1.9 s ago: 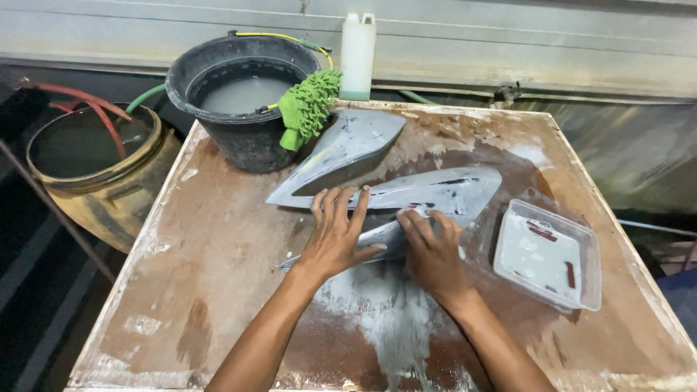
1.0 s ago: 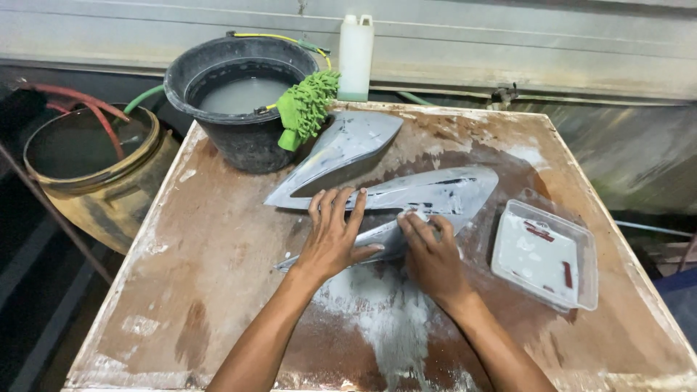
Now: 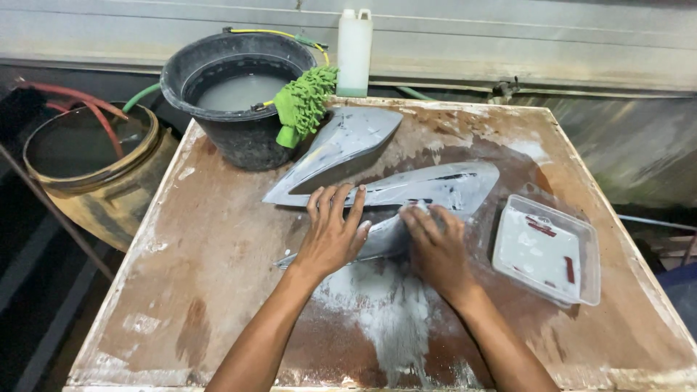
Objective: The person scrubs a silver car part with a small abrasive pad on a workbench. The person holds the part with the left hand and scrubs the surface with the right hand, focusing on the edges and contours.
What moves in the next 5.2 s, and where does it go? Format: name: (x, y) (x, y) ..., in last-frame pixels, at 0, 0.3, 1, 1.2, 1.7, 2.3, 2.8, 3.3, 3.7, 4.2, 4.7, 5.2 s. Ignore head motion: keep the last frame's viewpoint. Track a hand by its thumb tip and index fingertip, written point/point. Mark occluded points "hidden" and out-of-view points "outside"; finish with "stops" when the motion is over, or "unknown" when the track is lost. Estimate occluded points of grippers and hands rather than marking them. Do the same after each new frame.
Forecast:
small reddish abrasive pad: (417, 207) (417, 205) (411, 211) (415, 210) (401, 217) (403, 217) (420, 205) (419, 206) (418, 205) (421, 208) (416, 202) (418, 203)
left hand: (368, 223)/(365, 189) (366, 222)/(364, 189) (369, 225)/(365, 189) (369, 227)/(364, 190) (368, 225)/(364, 188) (369, 227)/(363, 190) (369, 227)/(364, 189) (371, 233)/(363, 189) (371, 233)/(363, 189) (372, 233)/(365, 188) (376, 233)/(368, 180) (381, 230)/(371, 181)
right hand: (415, 237)/(403, 212) (417, 236)/(402, 211) (406, 239)/(394, 218) (414, 234)/(401, 213) (397, 247)/(384, 225) (400, 245)/(383, 226) (419, 228)/(406, 207) (417, 228)/(405, 207) (414, 232)/(402, 208) (418, 234)/(407, 207) (414, 237)/(399, 206) (416, 234)/(401, 205)

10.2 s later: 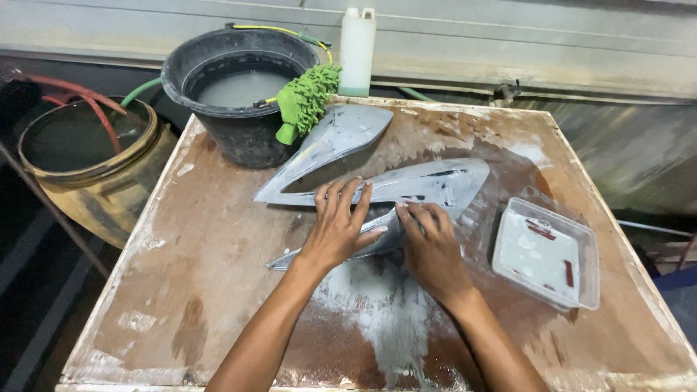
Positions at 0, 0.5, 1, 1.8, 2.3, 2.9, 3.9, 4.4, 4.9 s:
small reddish abrasive pad: (414, 206) (417, 206) (411, 199) (413, 199) (409, 203) (410, 201) (402, 210) (413, 197) (396, 213)
right hand: (408, 238)/(397, 206) (416, 235)/(402, 205) (415, 233)/(394, 208) (436, 230)/(406, 209) (421, 227)/(397, 210) (423, 225)/(399, 209) (409, 239)/(386, 222) (411, 232)/(396, 208) (397, 239)/(383, 222)

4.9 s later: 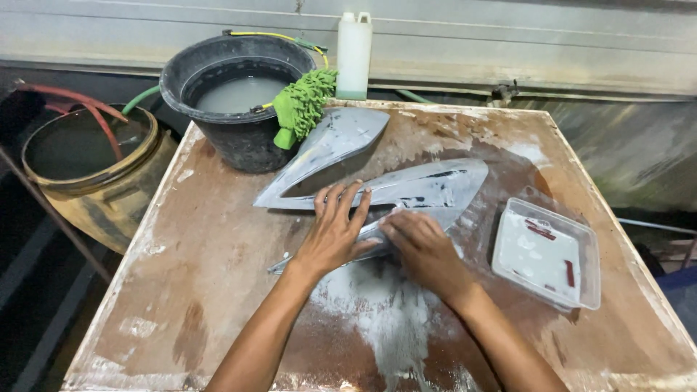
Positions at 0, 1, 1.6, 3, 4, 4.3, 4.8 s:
small reddish abrasive pad: (394, 216) (414, 199) (389, 215) (396, 216) (397, 214) (391, 217) (416, 202)
left hand: (373, 241)/(370, 192) (362, 253)/(363, 189) (365, 251)/(367, 193) (364, 240)/(361, 194) stops
right hand: (396, 242)/(382, 225) (413, 229)/(400, 203) (393, 245)/(377, 223) (402, 243)/(386, 221) (399, 249)/(385, 221) (396, 250)/(378, 224) (412, 233)/(401, 205)

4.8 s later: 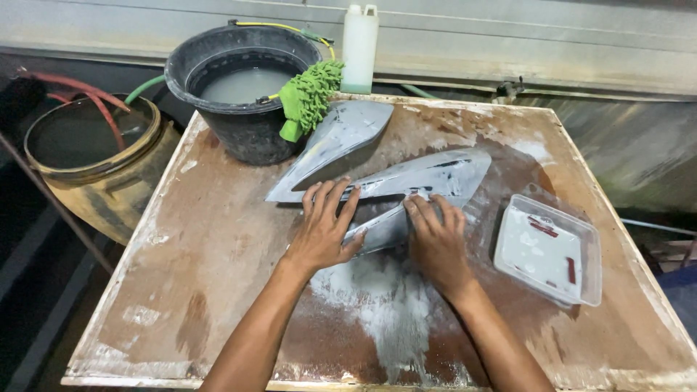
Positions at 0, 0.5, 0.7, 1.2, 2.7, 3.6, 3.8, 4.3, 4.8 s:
small reddish abrasive pad: (418, 197) (388, 214) (421, 194) (390, 214) (407, 205) (390, 218) (394, 212) (381, 214) (403, 206)
left hand: (363, 230)/(360, 188) (361, 229)/(358, 189) (362, 232)/(360, 189) (359, 234)/(359, 189) (353, 251)/(346, 212) (341, 261)/(340, 228) (338, 255)/(337, 227) (333, 254)/(338, 226) (347, 252)/(355, 229)
right hand: (414, 229)/(404, 200) (389, 254)/(372, 222) (415, 226)/(405, 198) (389, 252)/(373, 221) (404, 244)/(389, 211) (389, 258)/(373, 225) (391, 248)/(381, 217) (382, 252)/(369, 219) (397, 243)/(390, 209)

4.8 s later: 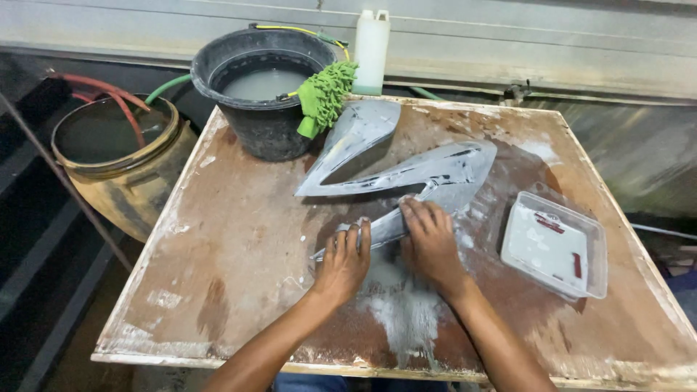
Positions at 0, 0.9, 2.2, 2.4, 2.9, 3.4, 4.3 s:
small reddish abrasive pad: (412, 200) (420, 194) (417, 200) (397, 215) (420, 194) (399, 210) (409, 203)
left hand: (358, 244)/(365, 221) (369, 240)/(377, 215) (370, 242)/(380, 221) (370, 244)/(380, 222) (370, 243)/(379, 222) (388, 253)/(378, 221) (390, 262)/(376, 224)
right hand: (405, 235)/(399, 203) (420, 220)/(411, 194) (420, 218)/(411, 202) (400, 232)/(389, 220) (422, 210)/(412, 194) (404, 227)/(391, 216) (409, 217)/(399, 205)

